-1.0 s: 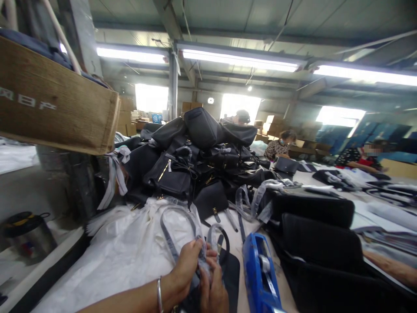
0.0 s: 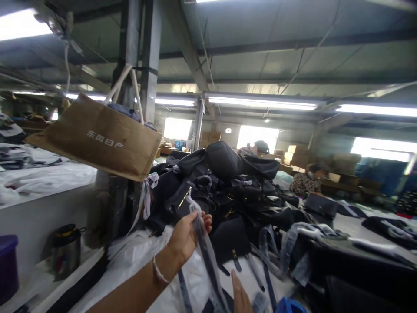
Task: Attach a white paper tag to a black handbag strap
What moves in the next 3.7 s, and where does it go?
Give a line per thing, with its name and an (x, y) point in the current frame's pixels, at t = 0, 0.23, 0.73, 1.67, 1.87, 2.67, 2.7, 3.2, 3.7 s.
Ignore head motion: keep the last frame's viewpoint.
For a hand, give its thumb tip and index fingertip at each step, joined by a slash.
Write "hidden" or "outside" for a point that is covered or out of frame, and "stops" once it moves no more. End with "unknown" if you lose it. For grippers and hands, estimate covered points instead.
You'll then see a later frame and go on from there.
black handbag with straps: (215, 300) (212, 312) outside outside outside outside outside outside outside
left hand: (199, 212)/(204, 213) (213, 237)/(219, 242) (224, 275)/(232, 284) (222, 291)/(222, 302) (218, 296)/(220, 312) (224, 312)/outside outside (222, 289)/(226, 312) (220, 292)/(224, 306)
right hand: (226, 288)/(228, 269) (219, 285)/(236, 255) (228, 301)/(238, 281) outside/(225, 291) outside/(218, 300) outside/(220, 302) outside/(219, 303) outside/(229, 299) outside/(220, 310)

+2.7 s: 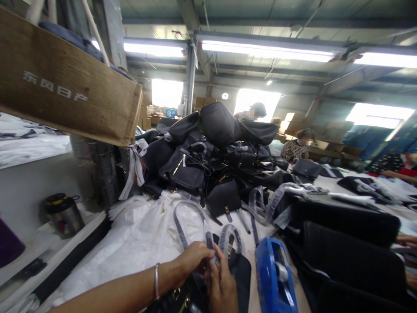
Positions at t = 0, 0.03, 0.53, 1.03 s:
left hand: (218, 255)/(217, 264) (218, 258)/(217, 265) (216, 239)/(219, 254) (214, 241)/(218, 251)

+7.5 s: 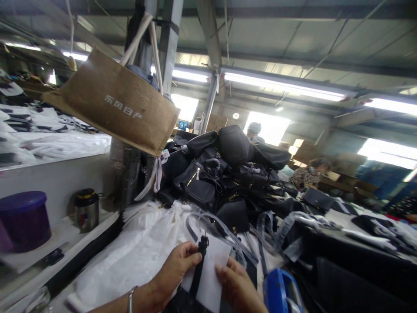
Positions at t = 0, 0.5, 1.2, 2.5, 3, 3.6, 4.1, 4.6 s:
black handbag with straps: (195, 296) (197, 293) (199, 298) (199, 297) (200, 297) (205, 296) (204, 304) (207, 296)
white paper tag: (212, 270) (217, 266) (214, 264) (214, 267) (212, 267) (223, 263) (211, 268) (219, 255)
left hand: (205, 254)/(203, 255) (206, 254)/(208, 254) (208, 259)/(208, 258) (211, 257)/(209, 257) (212, 261)/(207, 263) (207, 258)/(207, 258) (203, 259)/(210, 252) (207, 256)/(207, 254)
right hand: (216, 266)/(209, 255) (225, 259)/(224, 249) (219, 258)/(219, 256) (218, 260)/(212, 255) (215, 264)/(208, 253) (229, 262)/(222, 249) (212, 267)/(222, 241) (223, 250)/(224, 247)

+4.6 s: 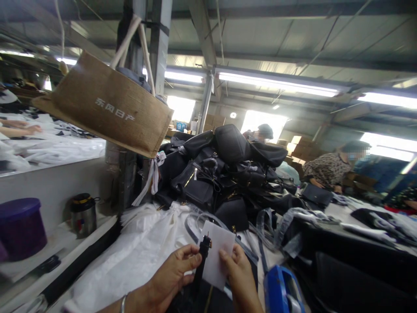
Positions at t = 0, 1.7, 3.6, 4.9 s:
white paper tag: (217, 254) (205, 266) (208, 263) (210, 264)
left hand: (203, 255)/(203, 254) (210, 258)/(213, 256) (213, 244)/(217, 251) (215, 265)/(226, 259)

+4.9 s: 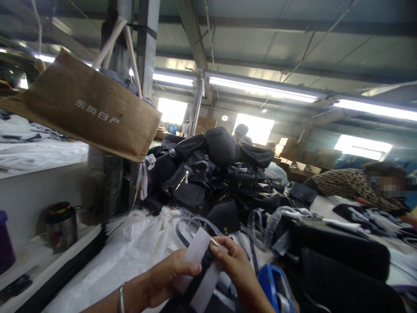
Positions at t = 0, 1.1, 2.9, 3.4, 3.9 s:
black handbag with straps: (195, 300) (202, 309) (208, 304) outside outside
white paper tag: (200, 270) (205, 272) (207, 268) (218, 265) (217, 275)
left hand: (204, 270)/(215, 263) (212, 262)/(216, 263) (216, 273)/(223, 283) unknown
right hand: (213, 247)/(210, 246) (213, 246)/(213, 247) (217, 264)/(215, 258) (226, 268)/(219, 258) (228, 273)/(225, 265)

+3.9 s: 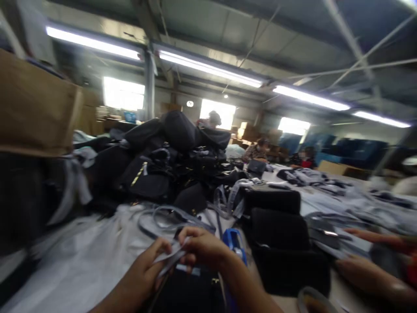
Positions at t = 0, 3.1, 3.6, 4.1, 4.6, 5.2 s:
black handbag with straps: (186, 294) outside outside outside outside (170, 307)
white paper tag: (169, 257) (162, 270) (162, 269) (162, 267) (162, 265) (164, 261)
piece of clear tape: hidden hidden hidden (245, 278) (246, 295) outside
left hand: (171, 258)/(169, 261) (177, 260)/(176, 267) unknown
right hand: (180, 252)/(179, 246) (238, 257)/(232, 255) (244, 279)/(248, 292) (247, 278)/(250, 292) (250, 290)/(258, 308) outside

